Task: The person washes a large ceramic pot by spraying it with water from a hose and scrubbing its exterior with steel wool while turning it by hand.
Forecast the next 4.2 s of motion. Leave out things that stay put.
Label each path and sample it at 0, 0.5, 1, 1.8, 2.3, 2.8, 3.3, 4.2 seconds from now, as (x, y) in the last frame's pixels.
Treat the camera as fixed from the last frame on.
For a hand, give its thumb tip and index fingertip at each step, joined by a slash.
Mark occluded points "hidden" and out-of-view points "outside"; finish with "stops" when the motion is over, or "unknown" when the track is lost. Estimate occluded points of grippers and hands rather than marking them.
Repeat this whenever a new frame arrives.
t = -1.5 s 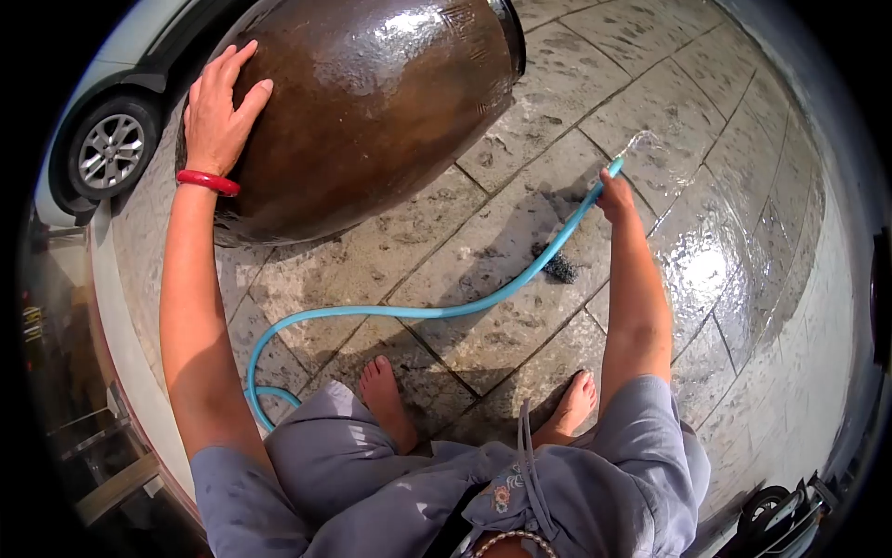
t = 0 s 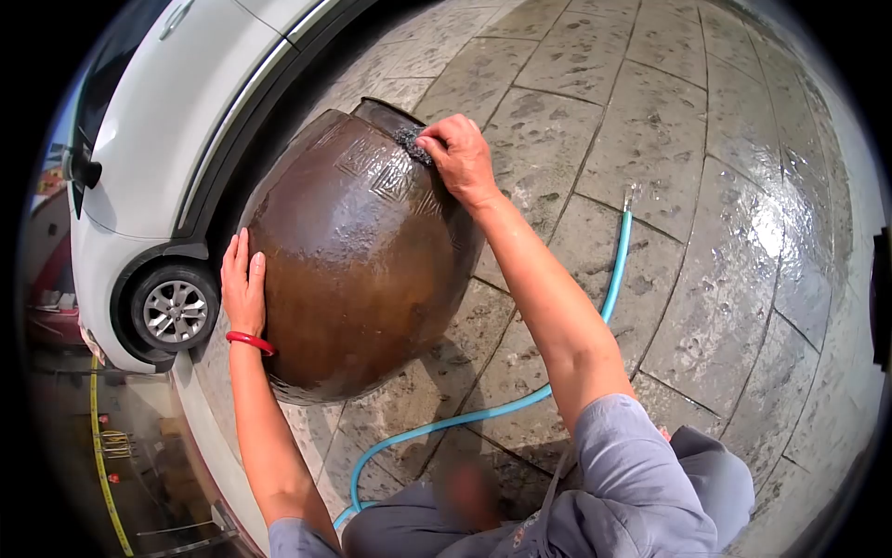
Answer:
large brown ceramic pot: (360, 254) (363, 247) (355, 245) (336, 251) (334, 250) (331, 271) (348, 302) (386, 308)
steel wool scrubber: (414, 145) (422, 140) (431, 185) (345, 192) (443, 131) (444, 131) (475, 123) (539, 112)
left hand: (258, 256)/(244, 231) (254, 256)/(241, 229) (253, 244)/(242, 222) (249, 221)/(237, 207) (256, 239)/(239, 216) (296, 393)/(298, 379) (306, 415)/(310, 412) (279, 396)/(252, 377)
right hand: (421, 152)/(430, 146) (438, 158)/(444, 148) (438, 199)/(443, 188) (344, 224)/(354, 222) (450, 124)/(457, 132) (459, 128)/(454, 139) (505, 151)/(493, 157) (540, 101)/(550, 121)

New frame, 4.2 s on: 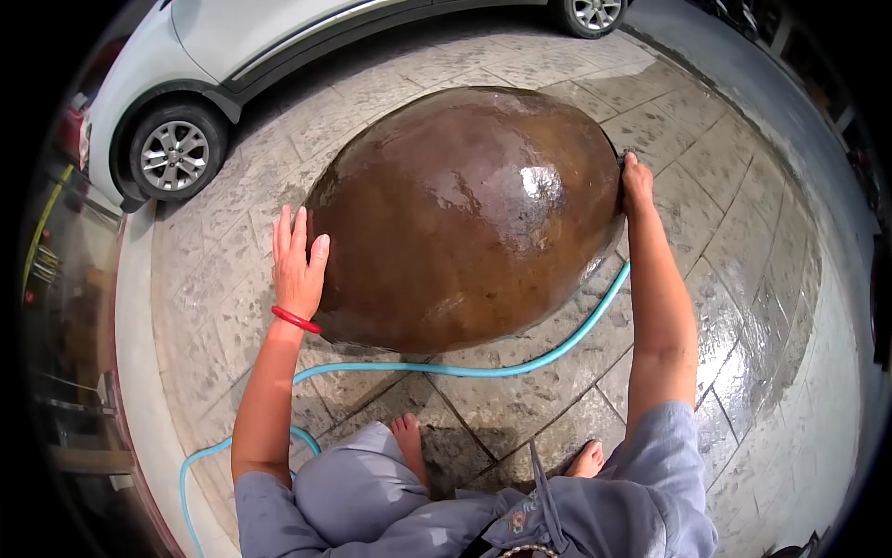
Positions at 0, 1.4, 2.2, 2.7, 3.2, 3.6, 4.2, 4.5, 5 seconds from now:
large brown ceramic pot: (463, 219) (450, 186) (476, 182) (505, 185) stops
steel wool scrubber: (626, 158) (372, 225) (530, 151) (475, 141) (594, 143) (572, 153) (600, 127) (601, 152) (576, 103)
left hand: (322, 239)/(299, 210) (354, 142)/(343, 122) (443, 116)/(423, 85) (445, 126)/(438, 90) (433, 124)/(430, 89) (429, 123)/(424, 89) (417, 123)/(415, 91) (406, 127)/(407, 96) (409, 129)/(406, 96)
right hand: (627, 152)/(622, 168) (357, 269)/(352, 254) (534, 163)/(543, 154) (498, 144)/(502, 137) (573, 154)/(577, 151) (557, 168)/(564, 155) (594, 139)/(604, 123) (605, 164)/(610, 161) (582, 114)/(582, 112)

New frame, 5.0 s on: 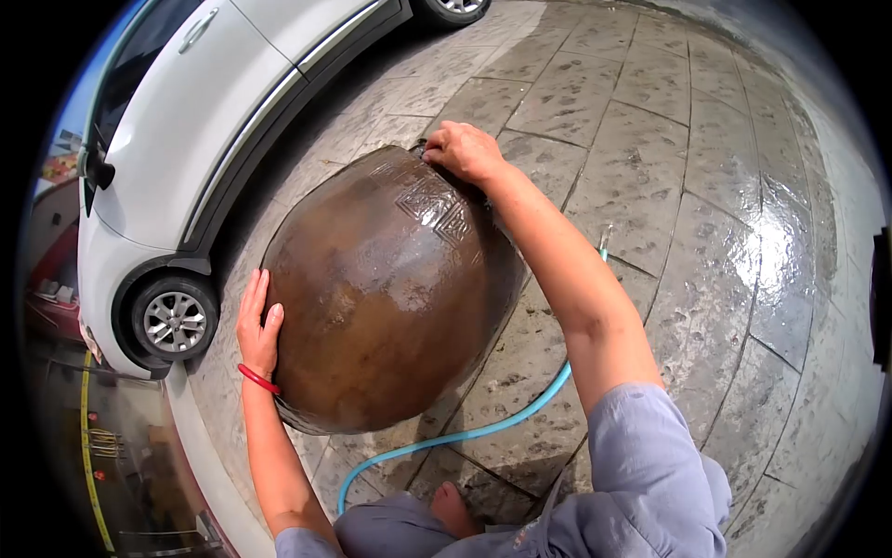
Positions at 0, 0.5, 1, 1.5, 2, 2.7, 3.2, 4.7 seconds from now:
large brown ceramic pot: (387, 290) (370, 289) (353, 300) (383, 290) (379, 287) (379, 286) hidden (378, 270)
steel wool scrubber: (422, 149) (326, 193) (369, 169) (347, 258) (468, 175) (461, 184) (318, 245) (410, 219)
left hand: (278, 302)/(264, 269) (288, 282)/(272, 249) (291, 283)/(271, 251) (289, 270)/(273, 239) (283, 265)/(271, 237) (277, 259)/(267, 236) unknown
right hand: (434, 158)/(436, 153) (325, 191)/(338, 184) (356, 177)/(369, 171) (363, 250)/(372, 235) (441, 199)/(455, 201) (438, 200)/(453, 205) (334, 239)/(348, 238) (424, 215)/(439, 214)

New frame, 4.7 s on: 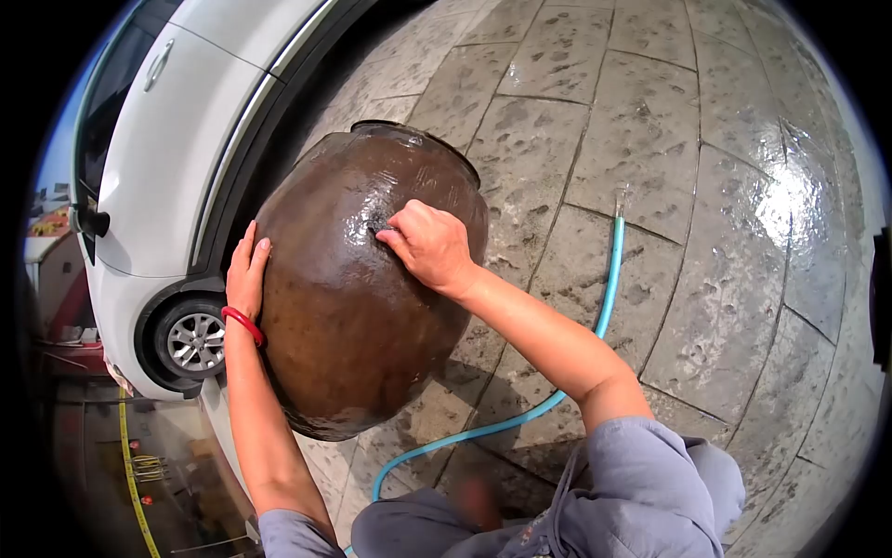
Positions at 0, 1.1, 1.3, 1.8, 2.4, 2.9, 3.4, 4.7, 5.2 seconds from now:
steel wool scrubber: (379, 226) (423, 284) (496, 219) (475, 200) (380, 389) (396, 398) (489, 272) (409, 205) (372, 303)
right hand: (394, 218)/(413, 213) (429, 279)/(443, 277) (486, 219)/(487, 225) (474, 206)/(474, 211) (385, 378)/(394, 377) (407, 392)/(412, 391) (491, 265)/(476, 265) (423, 206)/(430, 191) (390, 301)/(403, 295)

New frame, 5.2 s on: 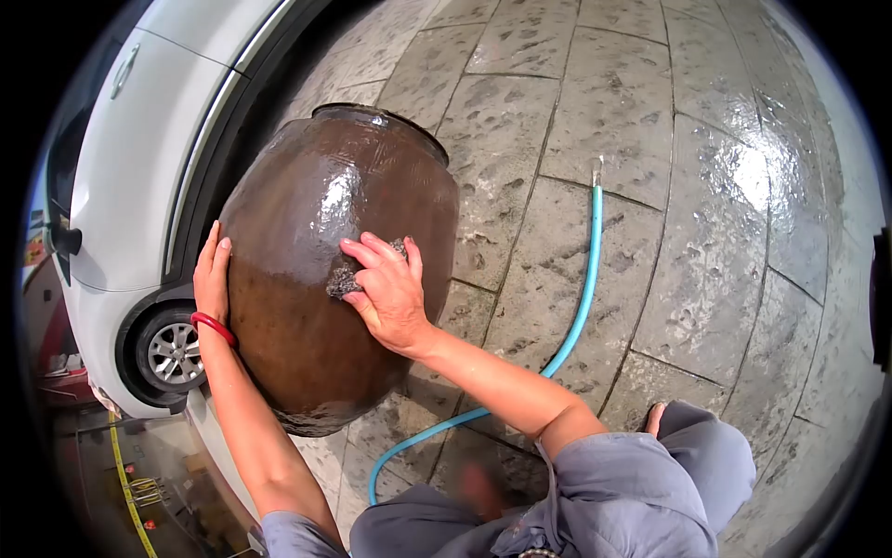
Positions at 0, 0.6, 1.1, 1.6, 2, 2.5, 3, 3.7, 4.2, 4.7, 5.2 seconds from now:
large brown ceramic pot: (337, 267) (344, 272) (338, 270) (315, 286) (308, 297) (322, 285) (342, 278) hidden hidden hidden hidden
light blue water hose: (481, 412) (527, 390) (509, 401) (436, 500) (378, 535) (454, 521) (534, 439) (535, 438) (538, 441) (534, 445) (533, 449)
steel wool scrubber: (348, 280) (477, 297) stops
right hand: (368, 279)/(381, 272) (574, 233)/(591, 225) (528, 214)/(529, 186) (399, 262)/(376, 223) (351, 221)/(346, 177) (397, 346)/(370, 312) (537, 300)/(527, 285) (532, 304)/(525, 294) (540, 304)/(533, 298) (539, 298)/(530, 286) (535, 300)/(527, 287)

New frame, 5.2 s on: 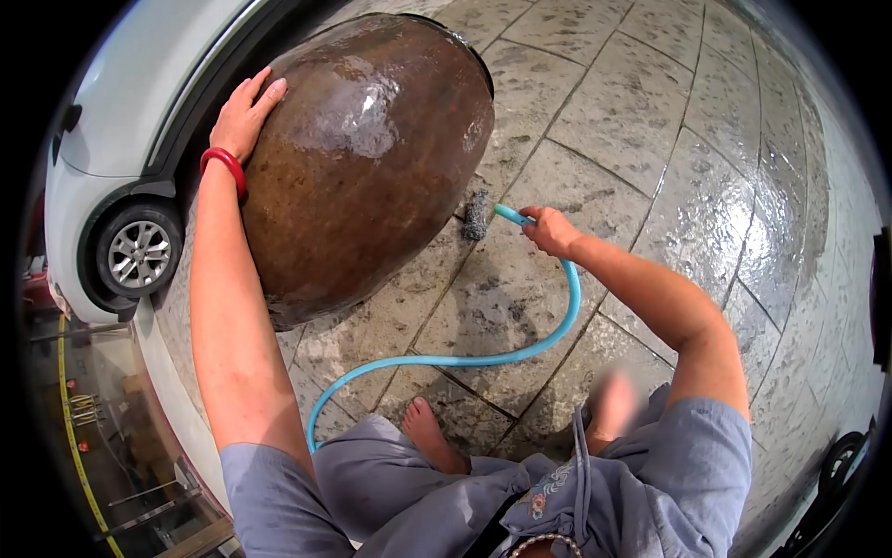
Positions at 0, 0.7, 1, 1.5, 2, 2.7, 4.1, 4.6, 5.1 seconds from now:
large brown ceramic pot: hidden hidden (364, 156) (358, 146) (363, 145) hidden hidden (326, 149) (345, 157)
steel wool scrubber: (477, 213) (477, 213) (477, 213) (528, 128) (483, 74) (352, 109) (340, 53) (309, 69) hidden
right hand: (526, 232)/(518, 222) (552, 232)/(551, 226) (495, 218)/(498, 206) (520, 132)/(525, 126) (476, 77)/(485, 84) (367, 109)/(386, 104) (347, 53)/(367, 55) (332, 43)/(353, 45) (355, 19)/(368, 25)

